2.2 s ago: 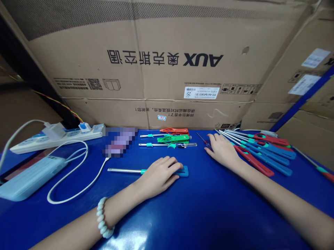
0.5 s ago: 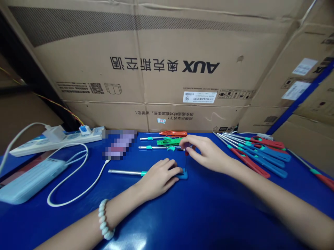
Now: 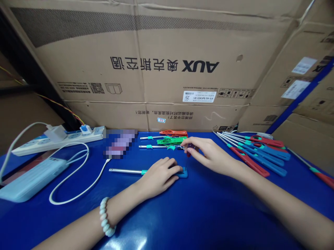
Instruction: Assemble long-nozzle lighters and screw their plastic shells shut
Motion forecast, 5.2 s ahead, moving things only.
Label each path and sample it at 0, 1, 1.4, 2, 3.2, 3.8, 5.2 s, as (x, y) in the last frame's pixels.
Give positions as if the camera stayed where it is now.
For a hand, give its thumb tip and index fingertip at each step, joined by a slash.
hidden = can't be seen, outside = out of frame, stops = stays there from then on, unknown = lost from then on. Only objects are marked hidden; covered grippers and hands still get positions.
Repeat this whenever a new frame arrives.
right hand: (187, 149)/(182, 148) (184, 154)/(181, 148) (184, 154)/(182, 150) (187, 154)/(180, 152) (185, 157)/(182, 152) (189, 155)/(176, 150) (187, 153)/(182, 151)

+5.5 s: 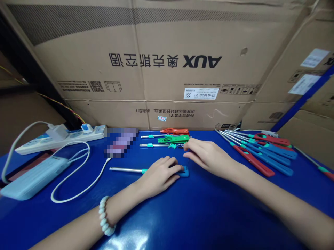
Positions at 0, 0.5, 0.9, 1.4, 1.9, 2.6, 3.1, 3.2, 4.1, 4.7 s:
blue long-nozzle lighter: (149, 171) (150, 171) (150, 171) (150, 171) (150, 171) (150, 172) (149, 171) (150, 171) (150, 170) (163, 169)
small red screwdriver: hidden hidden (186, 155) (191, 158) (192, 152) (195, 149) (189, 154) (190, 154) (208, 135) (204, 165)
left hand: (179, 176)/(184, 172) (179, 176)/(184, 172) (180, 176)/(184, 172) (180, 176)/(184, 172) (180, 176)/(184, 172) (180, 175)/(184, 172) (179, 176)/(184, 172) (179, 176)/(185, 172) (173, 177)/(185, 173) (182, 195)/(190, 195)
right hand: (186, 154)/(185, 153) (188, 156)/(181, 154) (185, 156)/(181, 156) (194, 156)/(184, 159) (188, 156)/(189, 158) (184, 154)/(191, 151) (188, 155)/(182, 155) (186, 157)/(185, 157) (199, 139)/(202, 139) (179, 183)/(169, 168)

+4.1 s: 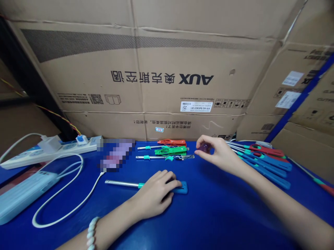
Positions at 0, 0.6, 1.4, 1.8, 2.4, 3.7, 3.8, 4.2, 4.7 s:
blue long-nozzle lighter: (146, 185) (160, 185) (219, 161) (220, 166) (235, 166) (238, 166) stops
small red screwdriver: (205, 148) (202, 179) hidden hidden hidden hidden hidden hidden hidden
left hand: (170, 192)/(183, 188) (179, 215)/(188, 214) (181, 216)/(188, 215) (180, 214)/(186, 213) (179, 211)/(185, 211) (159, 168)/(162, 159) (158, 167)/(161, 158) (161, 166)/(163, 152) (161, 166)/(162, 155)
right hand: (196, 151)/(199, 151) (177, 200)/(166, 183) (217, 162)/(217, 158) (213, 163)/(216, 162) (228, 164)/(228, 162) (209, 157)/(202, 160) (209, 158)/(203, 160) (186, 160)/(179, 150) (184, 163)/(179, 156)

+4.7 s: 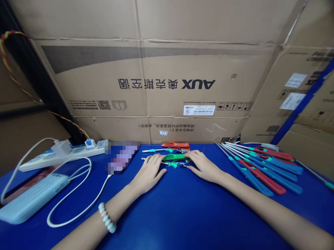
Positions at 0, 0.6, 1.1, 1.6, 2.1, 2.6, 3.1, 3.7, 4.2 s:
green shell half with loop guard: (175, 157) (174, 159) (176, 159) (181, 152) (177, 165) stops
green shell half: (174, 160) (175, 166) (173, 162) (178, 164) (184, 182) (183, 181) stops
metal nozzle with wired igniter: (163, 163) (161, 171) (160, 172) (160, 171) (158, 184) (157, 185) (157, 184) (154, 184) (154, 184)
clear gas tank: (194, 159) (194, 159) (194, 159) (194, 159) (194, 159) (194, 159) (200, 167) (201, 160) (203, 160)
teal plastic trigger: (173, 165) (173, 172) (174, 173) (174, 173) (176, 189) stops
left hand: (165, 168)/(167, 158) (166, 167)/(167, 165) (161, 161)/(164, 159) (172, 180)/(177, 170) (175, 190)/(177, 190) (175, 190)/(176, 188) (176, 190)/(176, 187) (178, 168)/(179, 171) (188, 168)/(188, 169)
right hand: (189, 166)/(184, 159) (188, 167)/(187, 171) (192, 159)/(191, 163) (195, 155)/(195, 159) (188, 164)/(188, 168) (193, 161)/(189, 157) (195, 160)/(192, 159) (197, 161)/(197, 158) (198, 161)/(197, 160)

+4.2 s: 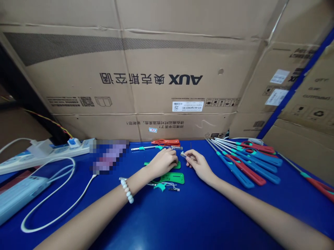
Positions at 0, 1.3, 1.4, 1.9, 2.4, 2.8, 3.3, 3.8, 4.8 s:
metal nozzle with wired igniter: (149, 184) (149, 184) (149, 184) (149, 184) (149, 184) (149, 184) (149, 184) (149, 184) (139, 183)
clear gas tank: (186, 157) (176, 174) (175, 174) (174, 177) (171, 178) (171, 180) (170, 181) (171, 178) (176, 177)
left hand: (176, 165)/(176, 166) (164, 172)/(158, 184) (166, 173)/(160, 185) (167, 173)/(166, 181) (167, 175)/(165, 183) (167, 178)/(166, 186) (167, 180)/(169, 186) (168, 177)/(168, 185) (166, 189)/(163, 186)
right hand: (186, 157)/(185, 157) (178, 177)/(176, 176) (177, 177)/(176, 176) (177, 180)/(174, 179) (176, 181)/(173, 180) (176, 182)/(171, 182) (177, 181)/(172, 182) (176, 179)/(172, 180) (175, 183)/(178, 180)

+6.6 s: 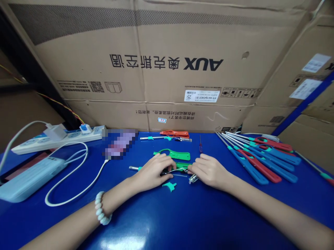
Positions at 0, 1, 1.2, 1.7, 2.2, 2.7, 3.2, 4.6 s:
clear gas tank: (194, 178) (189, 182) (188, 181) (187, 173) (186, 169) (186, 170) (185, 170) (183, 172)
left hand: (173, 176)/(174, 172) (175, 176)/(176, 176) (178, 176)/(175, 177) (180, 172)/(179, 175) (180, 169)/(179, 173) stops
right hand: (189, 170)/(190, 172) (186, 176)/(184, 177) (183, 173)/(185, 177) (183, 175)/(182, 170) (185, 172)/(182, 169) (184, 173)/(182, 170) stops

